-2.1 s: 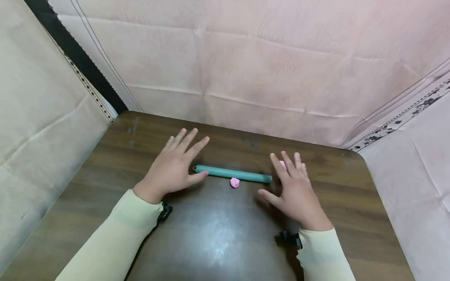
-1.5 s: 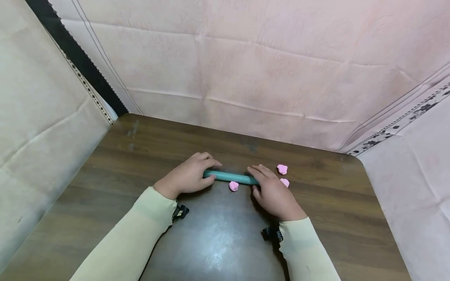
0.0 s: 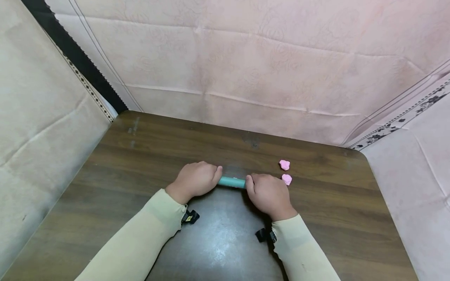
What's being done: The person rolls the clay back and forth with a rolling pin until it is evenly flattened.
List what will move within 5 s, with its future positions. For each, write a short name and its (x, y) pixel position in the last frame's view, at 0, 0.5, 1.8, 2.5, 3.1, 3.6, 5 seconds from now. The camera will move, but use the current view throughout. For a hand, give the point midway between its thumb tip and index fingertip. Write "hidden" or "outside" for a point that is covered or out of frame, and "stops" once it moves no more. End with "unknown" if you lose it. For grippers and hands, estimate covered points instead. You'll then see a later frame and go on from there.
teal rolling pin: (233, 182) (234, 183) (233, 178) (233, 172) (233, 169) (233, 168) (233, 173)
left hand: (214, 176) (217, 163) unknown
right hand: (251, 184) (245, 175) (245, 157) (246, 150) (246, 146) unknown

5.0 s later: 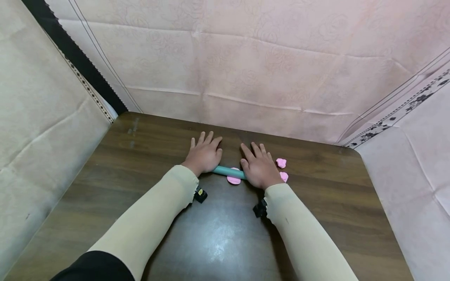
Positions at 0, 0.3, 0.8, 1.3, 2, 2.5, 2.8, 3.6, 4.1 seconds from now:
teal rolling pin: (231, 172) (231, 175) (231, 179) (231, 183) (230, 191) (230, 189) (230, 185) (231, 177) (231, 175)
right hand: (240, 151) (241, 155) (240, 162) (239, 168) (237, 177) (238, 172) (238, 166) (239, 155) (239, 154)

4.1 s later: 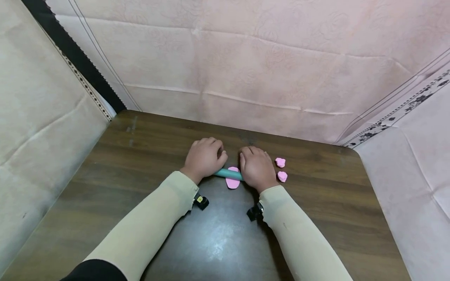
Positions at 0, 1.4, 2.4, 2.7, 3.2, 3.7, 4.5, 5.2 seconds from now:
teal rolling pin: (230, 174) (230, 167) (230, 177) (229, 182) (228, 190) (229, 194) (230, 189) (230, 184)
left hand: (220, 153) (220, 144) (223, 156) (223, 164) (223, 181) (219, 193) (217, 194) (222, 190)
right hand: (239, 153) (242, 143) (238, 157) (237, 165) (235, 175) (237, 194) (236, 203) (233, 197)

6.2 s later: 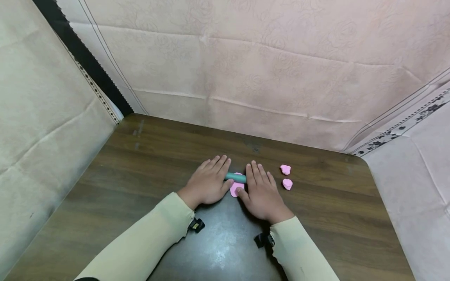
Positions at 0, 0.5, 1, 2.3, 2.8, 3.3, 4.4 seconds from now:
teal rolling pin: (235, 177) (235, 171) (235, 167) (236, 173) (234, 180) (234, 187) (234, 187)
left hand: (230, 169) (231, 158) (231, 148) (232, 162) (230, 176) (227, 193) (230, 202)
right hand: (241, 176) (242, 164) (243, 155) (239, 170) (236, 186) (234, 202) unknown

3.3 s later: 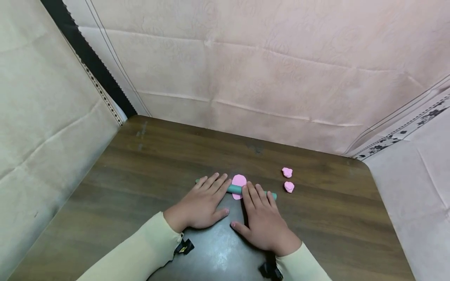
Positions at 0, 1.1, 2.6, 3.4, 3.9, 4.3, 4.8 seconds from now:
teal rolling pin: (236, 189) (236, 189) (237, 177) (237, 171) (237, 169) (237, 171) (236, 177)
left hand: (229, 195) (232, 203) (239, 178) (240, 169) (241, 165) (239, 169) (238, 179)

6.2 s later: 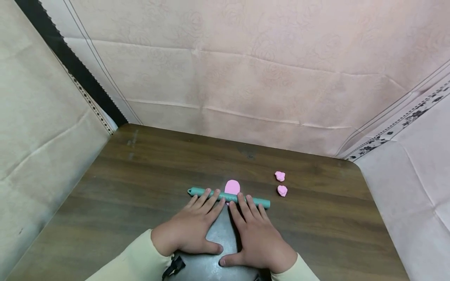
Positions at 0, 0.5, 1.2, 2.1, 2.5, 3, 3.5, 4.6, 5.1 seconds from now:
teal rolling pin: (229, 197) (229, 199) (229, 192) (229, 179) (230, 174) (230, 172) stops
right hand: (223, 230) (226, 228) (225, 211) (228, 182) (228, 173) (228, 169) (228, 173) (227, 202) (229, 197)

